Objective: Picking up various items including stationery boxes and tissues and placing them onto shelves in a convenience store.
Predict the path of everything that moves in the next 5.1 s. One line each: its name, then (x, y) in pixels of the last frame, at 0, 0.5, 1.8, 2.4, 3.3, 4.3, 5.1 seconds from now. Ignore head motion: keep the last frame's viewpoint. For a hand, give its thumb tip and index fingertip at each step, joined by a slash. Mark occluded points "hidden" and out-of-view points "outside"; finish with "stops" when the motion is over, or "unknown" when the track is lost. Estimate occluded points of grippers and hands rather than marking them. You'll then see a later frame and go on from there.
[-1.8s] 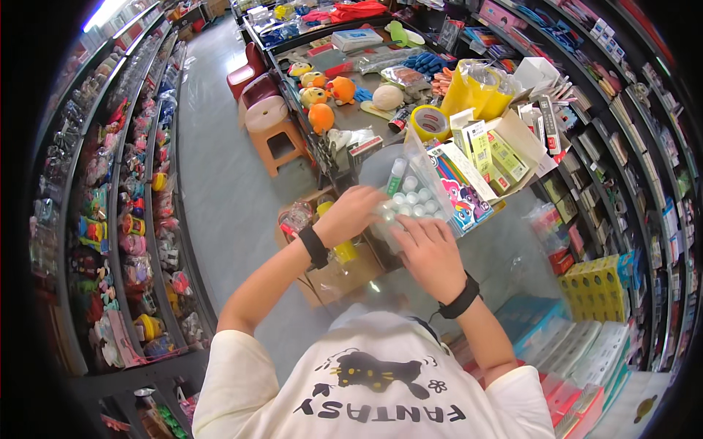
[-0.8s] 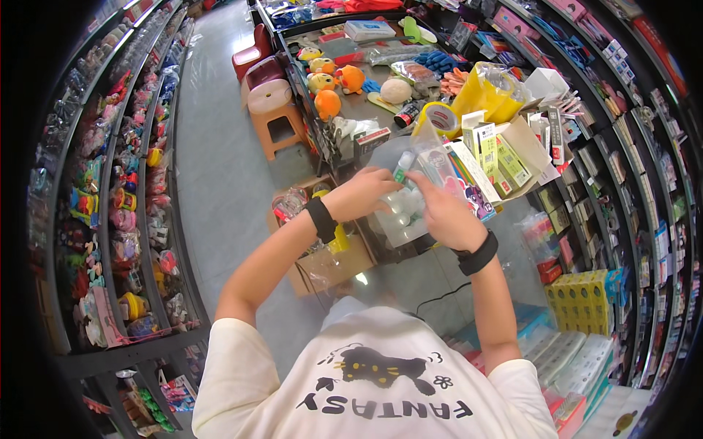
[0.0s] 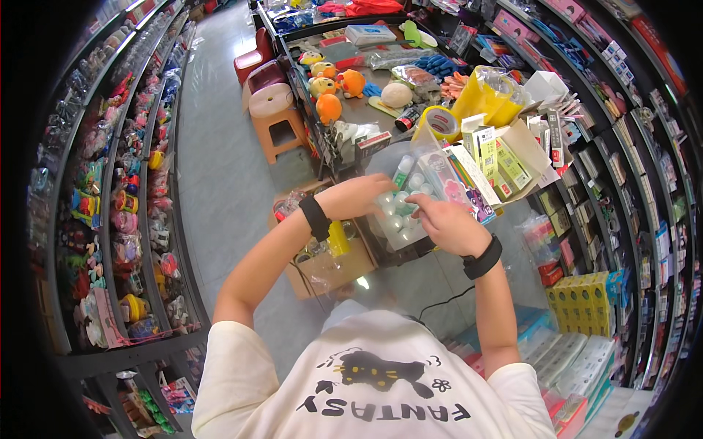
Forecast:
gray and white pen box: (556, 138) (556, 138) (556, 138) (556, 138) (556, 138) (556, 138) (577, 113)
left hand: (379, 211)/(393, 186) (385, 223)/(406, 169) (388, 189)/(402, 177) (377, 176)/(381, 165) (539, 258)/(546, 251) (528, 180)/(532, 166) (530, 178)/(536, 176)
right hand: (424, 212)/(412, 199) (403, 218)/(392, 200) (422, 274)/(419, 253) (459, 297)/(458, 281) (524, 295)/(526, 284) (545, 130)/(548, 102) (570, 107)/(573, 87)

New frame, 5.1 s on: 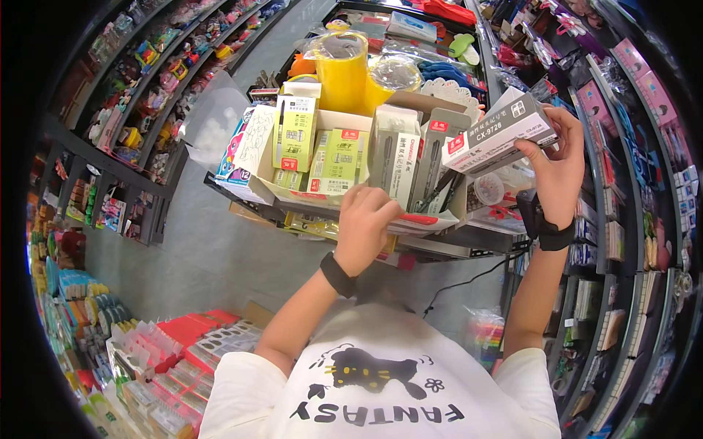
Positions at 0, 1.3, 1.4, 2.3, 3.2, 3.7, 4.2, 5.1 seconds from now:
gray and white pen box: (498, 135) (414, 164) (419, 166) (398, 157) (398, 157) hidden hidden hidden
left hand: (386, 210)/(393, 211) (401, 218)/(413, 193) (398, 216)/(409, 193) (372, 224)/(389, 202) (487, 319)/(500, 316) (523, 327)/(531, 325) (543, 307)/(551, 304) (556, 288)/(561, 282)
right hand: (514, 138)/(540, 109) (454, 180)/(452, 167) (455, 177)/(454, 154) (444, 245)/(462, 209) (511, 351)/(517, 343) (511, 373)/(518, 368) (544, 340)/(550, 338) (549, 349)/(549, 356)

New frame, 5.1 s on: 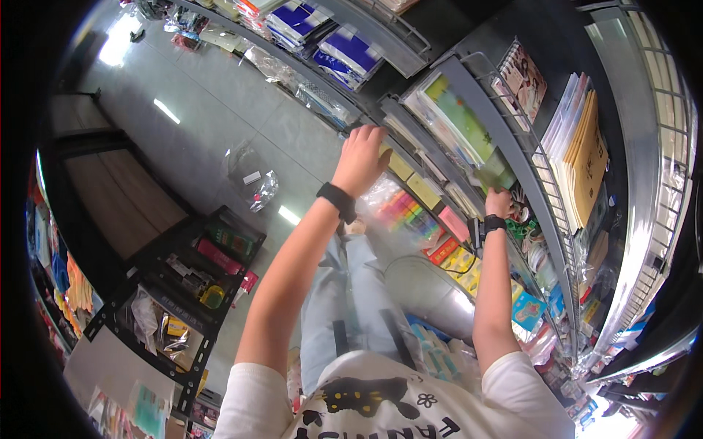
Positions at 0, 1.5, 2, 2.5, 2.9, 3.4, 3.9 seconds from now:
left hand: (386, 150)/(385, 130) (414, 94)/(421, 79) (418, 94)/(420, 80) (413, 103)/(412, 86) (421, 113)/(424, 76) (418, 119)/(415, 77) (316, 247)/(297, 215)
right hand: (490, 184)/(501, 187) (460, 147)/(497, 133) (463, 143)/(500, 128) (459, 150)/(497, 134) (456, 156)/(490, 135) (451, 155)/(484, 133) (453, 201)/(481, 180)

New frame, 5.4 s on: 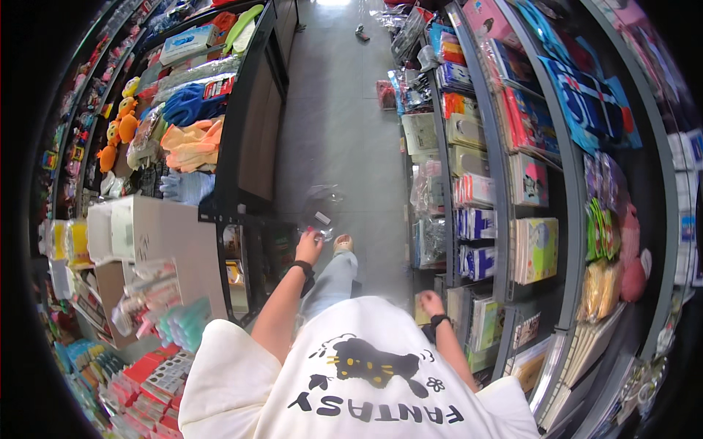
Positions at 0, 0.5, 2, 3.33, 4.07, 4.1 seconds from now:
left hand: (320, 237)/(318, 231) (310, 218)/(309, 212) (311, 15)/(311, 11) outside outside outside
right hand: (419, 293)/(417, 291) (420, 227)/(417, 227) (365, 25)/(363, 29) outside outside outside

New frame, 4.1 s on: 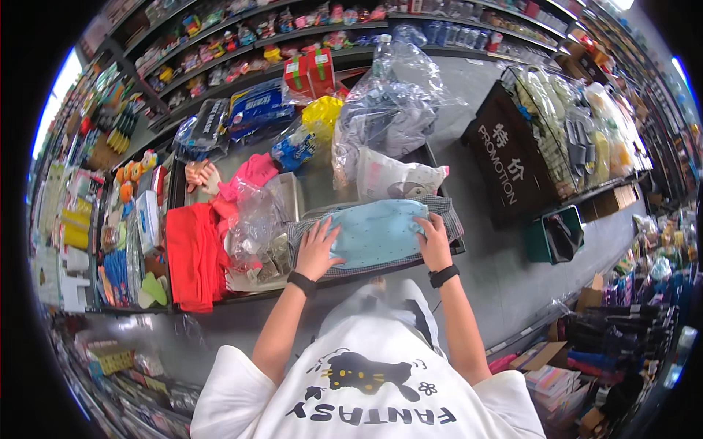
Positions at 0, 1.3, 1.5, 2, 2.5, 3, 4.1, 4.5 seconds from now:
left hand: (339, 259)/(338, 224) (344, 341)/(326, 333) (335, 345)/(320, 341) (267, 372)/(259, 369) (259, 389)/(256, 390) (194, 391)/(192, 391) (133, 376)/(132, 375) (120, 368)/(120, 368)
right hand: (416, 236)/(414, 218) (383, 322)/(365, 308) (359, 326)/(342, 314) (261, 371)/(250, 367) (228, 381)/(225, 380) (169, 368)/(168, 367) (119, 352)/(119, 351) (107, 342)/(108, 340)

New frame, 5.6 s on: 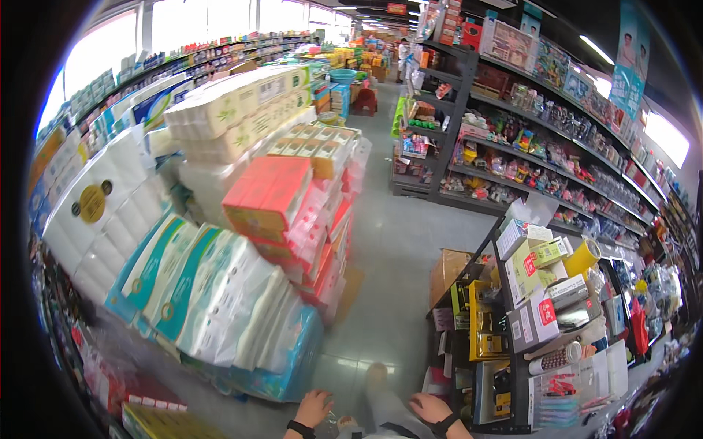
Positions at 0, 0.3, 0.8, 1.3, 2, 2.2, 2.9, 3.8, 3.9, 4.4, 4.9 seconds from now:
left hand: (332, 400)/(330, 391) (360, 353)/(360, 345) (382, 288)/(381, 282) (400, 226)/(399, 223) (422, 180)/(420, 181) (426, 174)/(425, 174) (458, 151)/(458, 147) (464, 137)/(461, 130) (465, 140)/(461, 132) (467, 145)/(461, 139) (473, 152)/(469, 146)
right hand: (409, 400)/(410, 395) (408, 350)/(407, 347) (418, 301)/(417, 299) (429, 226)/(428, 227) (454, 187)/(453, 189) (458, 188)/(458, 189) (480, 160)/(481, 160) (476, 140)/(476, 140) (477, 142)/(478, 143) (476, 144)/(477, 144) (486, 151)/(487, 145)

